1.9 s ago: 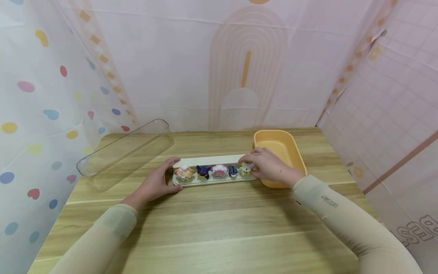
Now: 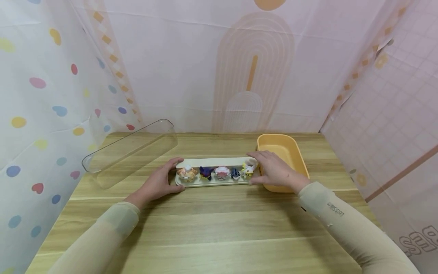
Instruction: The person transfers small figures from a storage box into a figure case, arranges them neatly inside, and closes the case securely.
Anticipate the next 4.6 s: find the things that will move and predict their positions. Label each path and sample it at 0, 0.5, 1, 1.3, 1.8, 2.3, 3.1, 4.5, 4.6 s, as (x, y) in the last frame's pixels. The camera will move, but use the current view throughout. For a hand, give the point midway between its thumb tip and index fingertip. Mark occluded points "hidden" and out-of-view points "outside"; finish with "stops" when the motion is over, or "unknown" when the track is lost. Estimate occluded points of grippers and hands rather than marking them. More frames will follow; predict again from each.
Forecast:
left hand: (174, 173) (174, 174) (174, 174) (174, 174) (173, 173) (171, 173) (140, 149) (107, 157) (107, 157)
right hand: (238, 167) (243, 162) (247, 161) (248, 161) (253, 159) (256, 159) (261, 157) stops

